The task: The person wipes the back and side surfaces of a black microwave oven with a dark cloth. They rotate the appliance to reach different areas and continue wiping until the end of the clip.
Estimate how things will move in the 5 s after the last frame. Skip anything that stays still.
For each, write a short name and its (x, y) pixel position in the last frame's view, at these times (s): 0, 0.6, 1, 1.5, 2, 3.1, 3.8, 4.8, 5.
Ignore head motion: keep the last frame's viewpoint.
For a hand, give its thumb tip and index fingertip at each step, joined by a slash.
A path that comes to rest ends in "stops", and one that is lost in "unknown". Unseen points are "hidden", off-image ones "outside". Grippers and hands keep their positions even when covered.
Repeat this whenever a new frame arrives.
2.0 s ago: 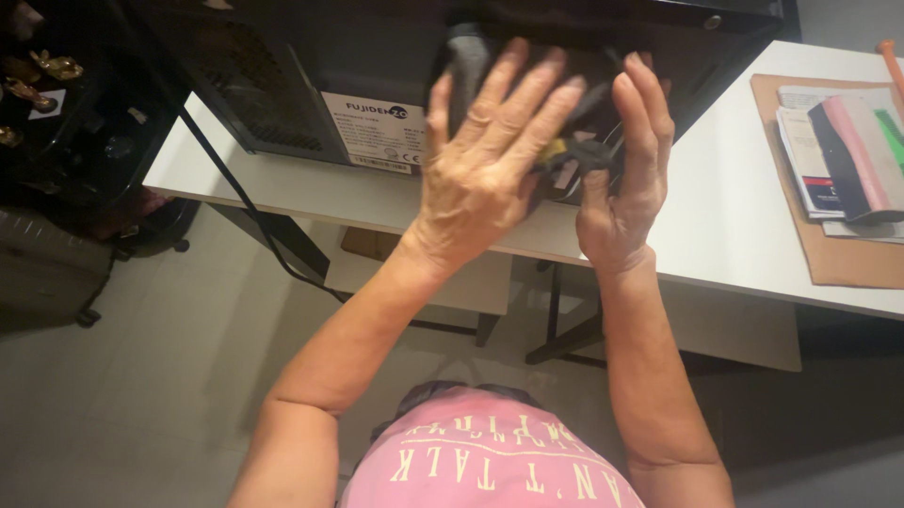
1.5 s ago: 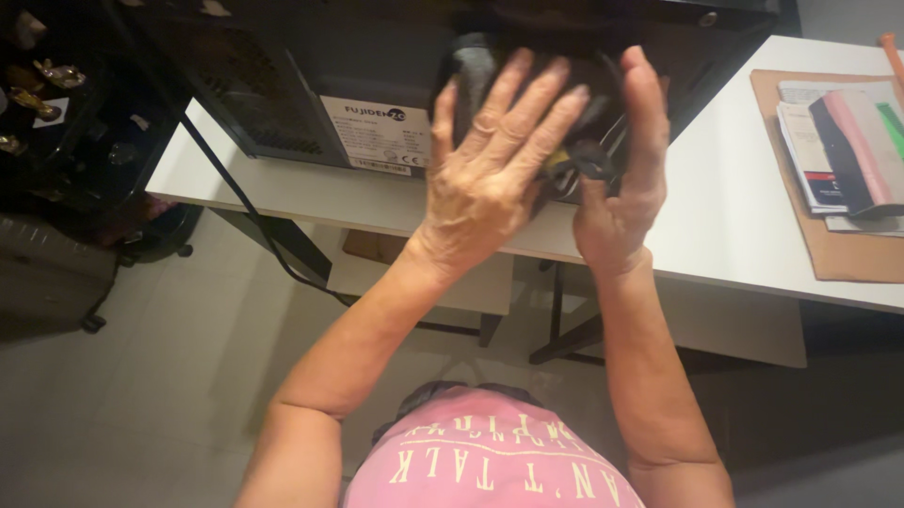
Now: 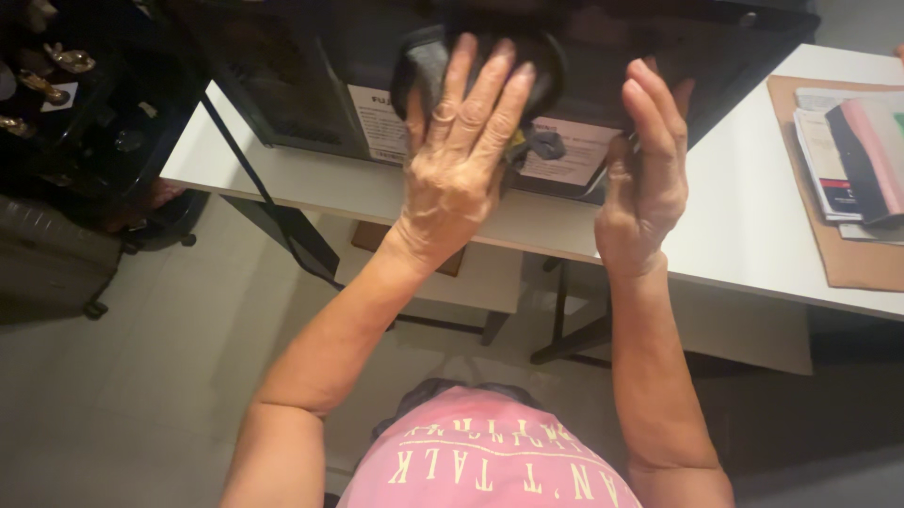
dark gray cloth: (477, 92) (590, 116) (606, 114) (614, 129) (614, 146) (612, 159) (529, 107) (505, 100) (497, 100)
black microwave oven: (480, 63) (495, 65) (505, 60) (507, 65) (514, 71) (517, 70) (489, 61) (509, 69) (507, 72)
left hand: (491, 127)/(521, 70) (594, 152)/(650, 114) (611, 163)/(639, 135) (621, 175)/(655, 128) (606, 199)/(649, 154) (596, 193)/(638, 167) (571, 137)/(583, 74) (538, 128)/(541, 59) (527, 125)/(524, 57)
right hand: (621, 150)/(630, 88) (682, 155)/(715, 100) (694, 149)/(716, 95) (706, 167)/(717, 98) (718, 161)/(723, 103) (703, 174)/(714, 104) (633, 151)/(634, 78) (594, 134)/(608, 85) (592, 135)/(605, 87)

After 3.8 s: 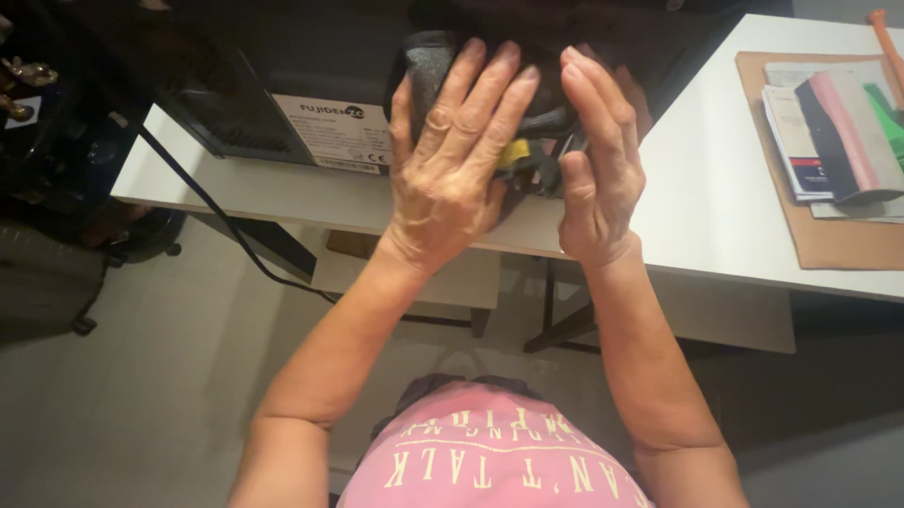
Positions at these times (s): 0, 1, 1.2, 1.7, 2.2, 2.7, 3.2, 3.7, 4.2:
dark gray cloth: (473, 106) (447, 99) (439, 100) (434, 94) (403, 88) (362, 78) (372, 83) (373, 104) (356, 141)
black microwave oven: (424, 59) (453, 65) (451, 68) (460, 66) (450, 63) (447, 61) (458, 75) (488, 87) (447, 103)
left hand: (520, 136)/(525, 71) (484, 128)/(480, 55) (472, 124)/(464, 54) (450, 125)/(463, 52) (429, 120)/(428, 48) (390, 114)/(371, 29) (391, 95)/(371, 31) (372, 95)/(347, 55) (338, 121)/(280, 79)
right hand: (578, 151)/(576, 74) (546, 131)/(553, 81) (544, 132)/(551, 83) (543, 135)/(533, 90) (528, 134)/(519, 89) (523, 135)/(508, 85) (482, 118)/(434, 73) (514, 115)/(463, 91) (512, 127)/(465, 108)

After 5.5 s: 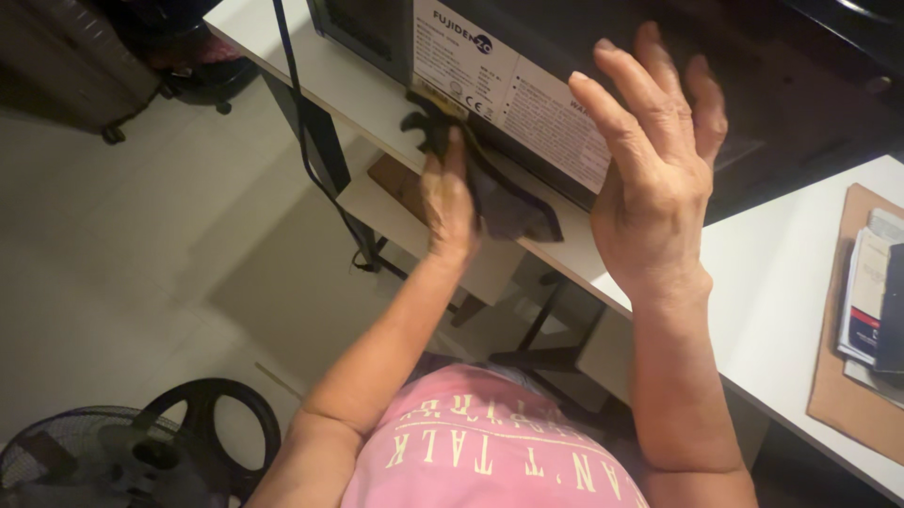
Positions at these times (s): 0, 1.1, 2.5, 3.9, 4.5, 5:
dark gray cloth: (487, 183) (591, 297) (850, 52) (753, 23) (831, 90) (733, 196)
black microwave oven: (593, 78) (616, 104) (691, 20) (725, 33) (677, 67) (664, 84)
left hand: (451, 135)/(464, 128) (580, 259)/(591, 240) (823, 90)/outside (737, 5)/outside (808, 141)/outside (732, 230)/(792, 176)
right hand: (630, 134)/(582, 88) (625, 159)/(575, 111) outside outside outside outside

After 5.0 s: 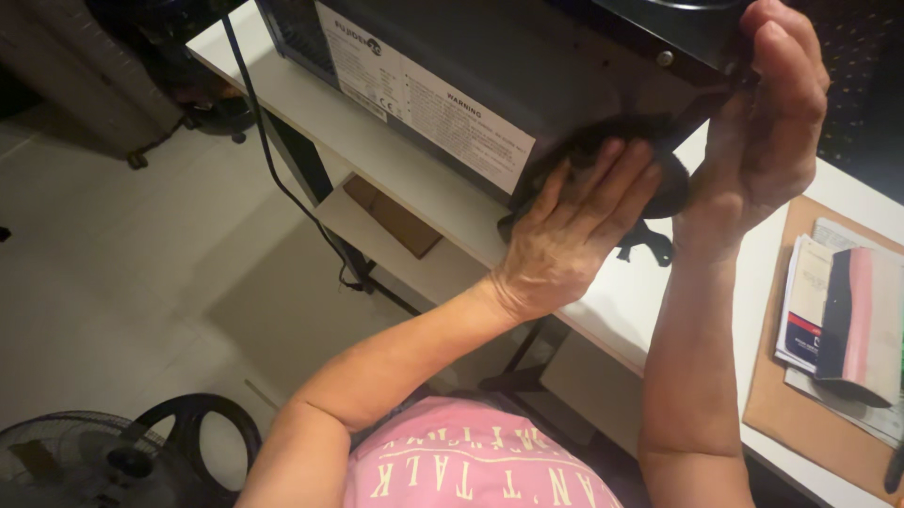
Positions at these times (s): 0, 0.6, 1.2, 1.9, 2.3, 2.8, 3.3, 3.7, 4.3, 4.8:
dark gray cloth: (607, 183) (584, 209) (550, 237) (532, 248) (711, 135) (832, 42) (862, 46) (883, 43) (831, 46) (721, 88)
black microwave oven: (516, 78) (521, 92) (533, 105) (536, 109) (539, 73) (613, 48) (629, 54) (611, 58) (625, 48) (724, 27)
left hand: (613, 216)/(652, 162) (579, 241)/(620, 203) (549, 268)/(590, 239) (543, 293)/(574, 263) (672, 209)/(747, 142) (859, 89)/outside (869, 91)/outside (867, 86)/outside (874, 16)/(854, 4) outside
right hand: (735, 89)/(770, 38) (735, 97)/(769, 45) (753, 101)/(778, 60) (755, 100)/(786, 67) (854, 23)/(892, 15) outside outside outside outside outside

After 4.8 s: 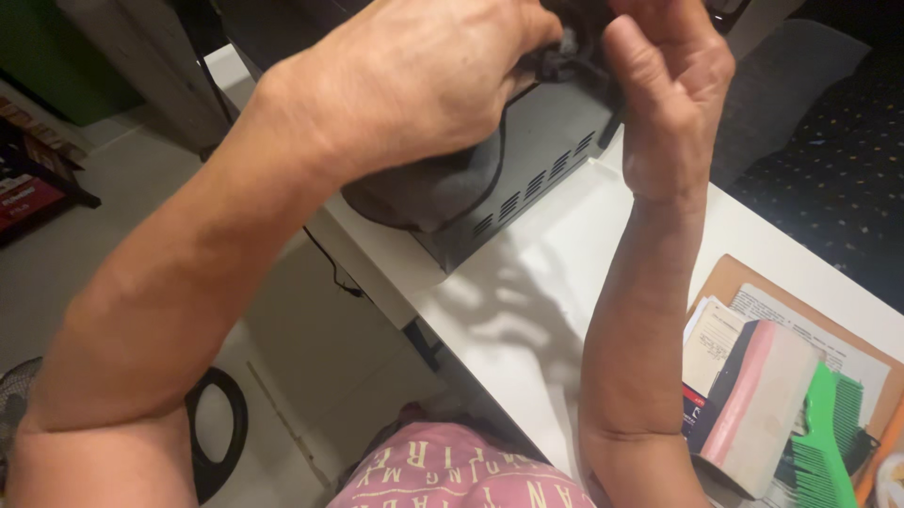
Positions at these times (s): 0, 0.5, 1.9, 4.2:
dark gray cloth: (445, 148) (453, 147) (408, 78) hidden
black microwave oven: (445, 92) (446, 83) (427, 105) (414, 100)
left hand: (514, 71)/(532, 54) (503, 125)/(521, 19) (574, 59)/(577, 46) unknown
right hand: (609, 35)/outside (526, 47)/outside (621, 22)/(628, 17) (654, 34)/(656, 55)

